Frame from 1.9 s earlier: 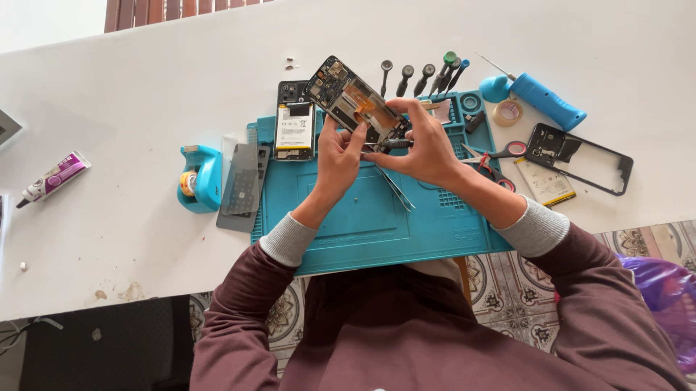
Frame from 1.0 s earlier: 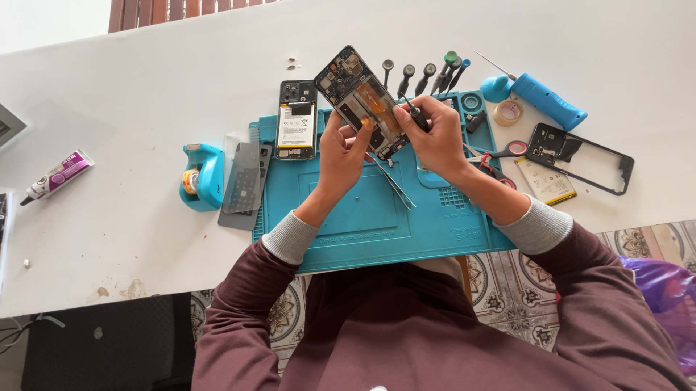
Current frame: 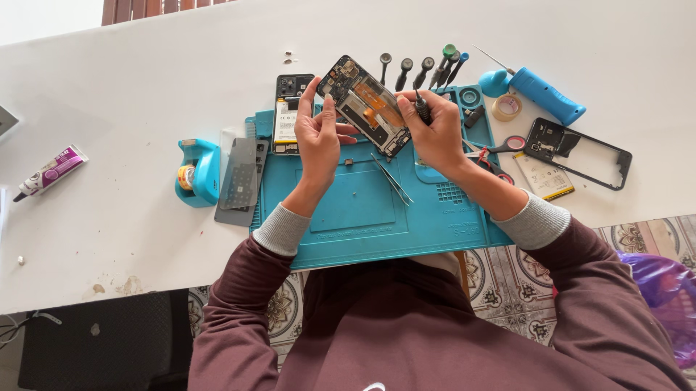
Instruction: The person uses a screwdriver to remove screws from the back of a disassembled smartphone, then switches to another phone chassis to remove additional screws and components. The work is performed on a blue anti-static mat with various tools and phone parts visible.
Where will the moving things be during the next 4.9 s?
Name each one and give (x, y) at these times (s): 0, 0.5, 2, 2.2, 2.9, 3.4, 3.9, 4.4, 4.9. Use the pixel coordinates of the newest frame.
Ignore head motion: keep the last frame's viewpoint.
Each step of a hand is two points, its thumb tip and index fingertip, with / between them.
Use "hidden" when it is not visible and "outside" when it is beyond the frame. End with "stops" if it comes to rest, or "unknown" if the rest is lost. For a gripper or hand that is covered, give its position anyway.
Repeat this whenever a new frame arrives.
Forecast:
open phone chassis with orange flex cable: (365, 105) (365, 104) (369, 107) (369, 106) (370, 106) (374, 111) (370, 138) (371, 148) (374, 149)
black precision screwdriver: (422, 109) (422, 107) (393, 149) (392, 149) (391, 149) (399, 159) (400, 168) (404, 169) (405, 171)
left hand: (330, 99)/(318, 75) (363, 118)/(329, 85) (367, 122)/(349, 105) (368, 121)/(350, 106) (371, 123)/(351, 101) (366, 122)/(355, 95) (367, 160)/(351, 107) (362, 145)/(355, 135) (360, 149)/(359, 138)
right hand: (400, 99)/(395, 97) (401, 97)/(396, 97) (373, 152)/(370, 112) (376, 152)/(369, 106) (379, 158)/(369, 106) (387, 169)/(374, 104) (393, 180)/(359, 123) (398, 185)/(360, 129) (400, 187)/(361, 129)

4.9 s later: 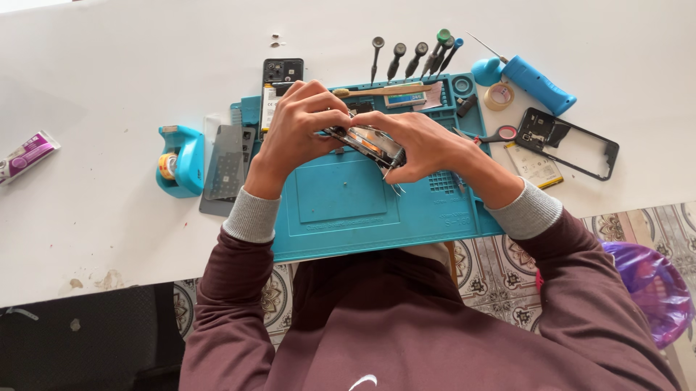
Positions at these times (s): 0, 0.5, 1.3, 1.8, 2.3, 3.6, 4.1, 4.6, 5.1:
open phone chassis with orange flex cable: (364, 138) (367, 135) (362, 128) (362, 132) (367, 130) (366, 128) (365, 122) (372, 79) (303, 66)
black precision screwdriver: (396, 161) (401, 155) (397, 155) (397, 157) (402, 152) (400, 151) (399, 147) (398, 124) (392, 124)
left hand: (350, 138)/(349, 126) (359, 135)/(350, 122) (357, 125)/(348, 111) (345, 121)/(347, 116) (353, 123)/(354, 115) (353, 120)/(355, 110) (360, 116)/(348, 85) (367, 109)/(371, 85) (322, 81)/(301, 49)
right hand: (390, 177)/(352, 117) (393, 172)/(356, 117) (385, 167)/(359, 106) (387, 172)/(357, 113) (394, 166)/(368, 104) (392, 166)/(369, 102) (390, 160)/(375, 97) (373, 123)/(391, 67) (372, 129)/(382, 101)

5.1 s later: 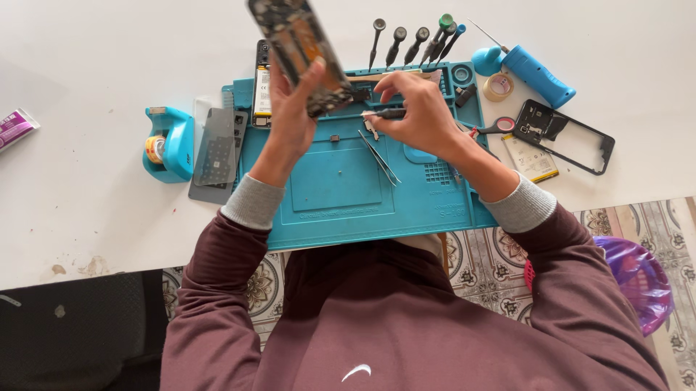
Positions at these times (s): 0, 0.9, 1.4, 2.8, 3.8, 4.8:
open phone chassis with orange flex cable: (298, 49) (301, 40) (298, 38) (309, 48) (347, 67) (342, 65)
black precision screwdriver: (388, 113) (377, 108) (377, 113) (394, 98) (379, 112) (383, 108)
small charging port circuit board: (371, 128) (371, 128) (371, 128) (359, 97) (352, 124) (353, 120)
left hand: (318, 65)/(297, 31) (340, 97)/(305, 29) (339, 90)/(307, 33) (310, 79)/(322, 38) (338, 104)/(352, 63) (339, 100)/(344, 57)
right hand: (369, 117)/(379, 89) (360, 113)/(352, 85) (361, 121)/(354, 81) (378, 96)/(383, 93) (363, 122)/(357, 115) (365, 117)/(361, 110)

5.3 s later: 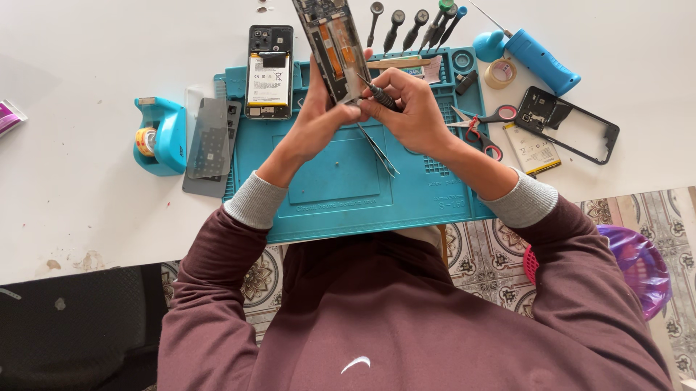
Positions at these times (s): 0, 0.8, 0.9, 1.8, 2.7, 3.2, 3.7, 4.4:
open phone chassis with orange flex cable: (334, 43) (329, 43) (328, 43) (354, 61) (348, 52) (326, 44) stops
black precision screwdriver: (382, 97) (399, 75) (398, 75) (384, 123) (415, 87) (389, 102) (403, 85) (395, 85)
small charging port circuit board: (353, 102) (355, 100) (353, 99) (353, 114) (362, 110) (371, 92) (377, 85) (377, 84)
left hand: (352, 110)/(333, 36) (356, 112)/(325, 28) (355, 111)/(326, 26) (340, 97)/(358, 51) (353, 107)/(352, 41) (354, 99)/(337, 34) (361, 105)/(346, 56) (360, 102)/(332, 54)
right hand: (362, 102)/(368, 95) (369, 89)/(382, 67) (366, 96)/(382, 66) (372, 126)/(366, 109) (382, 86)/(388, 77) (368, 101)/(368, 112) (375, 89)/(372, 87) (370, 86)/(372, 89)

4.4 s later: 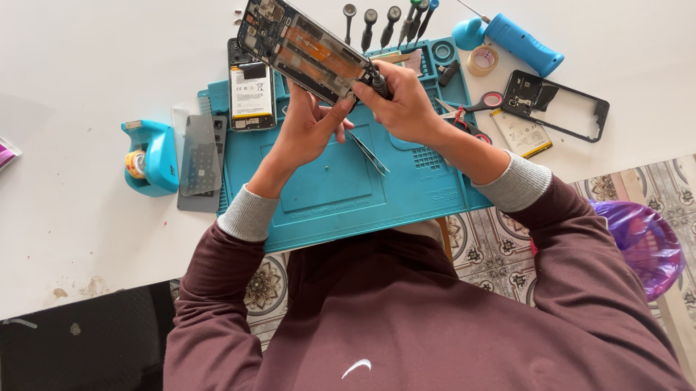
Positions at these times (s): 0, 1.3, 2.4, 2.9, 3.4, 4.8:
open phone chassis with orange flex cable: (309, 52) (317, 53) (317, 48) (321, 51) (324, 52) (312, 56)
small charging port circuit board: (362, 84) (365, 86) (367, 81) (371, 78) (371, 81) (344, 109)
left hand: (347, 103)/(314, 58) (346, 99)/(339, 77) (346, 94)/(346, 82) (358, 103)/(345, 80) (359, 106)/(343, 81) (323, 70)/(308, 48)
right hand: (355, 86)/(357, 89) (360, 77)/(359, 85) (357, 90)/(363, 101) (360, 72)/(369, 97) (359, 76)/(376, 105) (346, 94)/(348, 99)

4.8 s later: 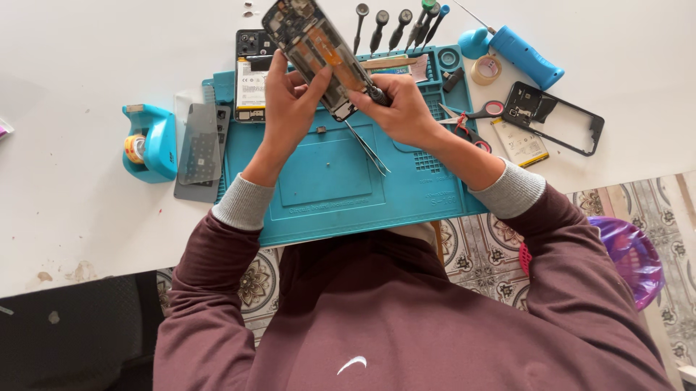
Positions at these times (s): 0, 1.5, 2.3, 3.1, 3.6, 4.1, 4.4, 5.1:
open phone chassis with orange flex cable: (319, 54) (327, 53) stops
black precision screwdriver: (376, 93) (382, 85) (387, 87) (397, 80) (400, 72) (394, 72) stops
small charging port circuit board: (347, 109) (356, 98) (363, 94) (362, 100) (365, 95) stops
left hand: (328, 68)/(315, 46) (360, 105)/(339, 62) (347, 94)/(326, 43) (342, 91)/(331, 43) (345, 93)/(322, 42) (348, 95)/(320, 45) (358, 114)/(320, 48) (347, 93)/(331, 54)
right hand: (350, 94)/(351, 100) (356, 85)/(354, 95) (358, 90)/(354, 88) (367, 81)/(356, 80) (374, 72)/(368, 86) (369, 69)/(371, 86) (368, 71)/(365, 88) (369, 71)/(365, 82)

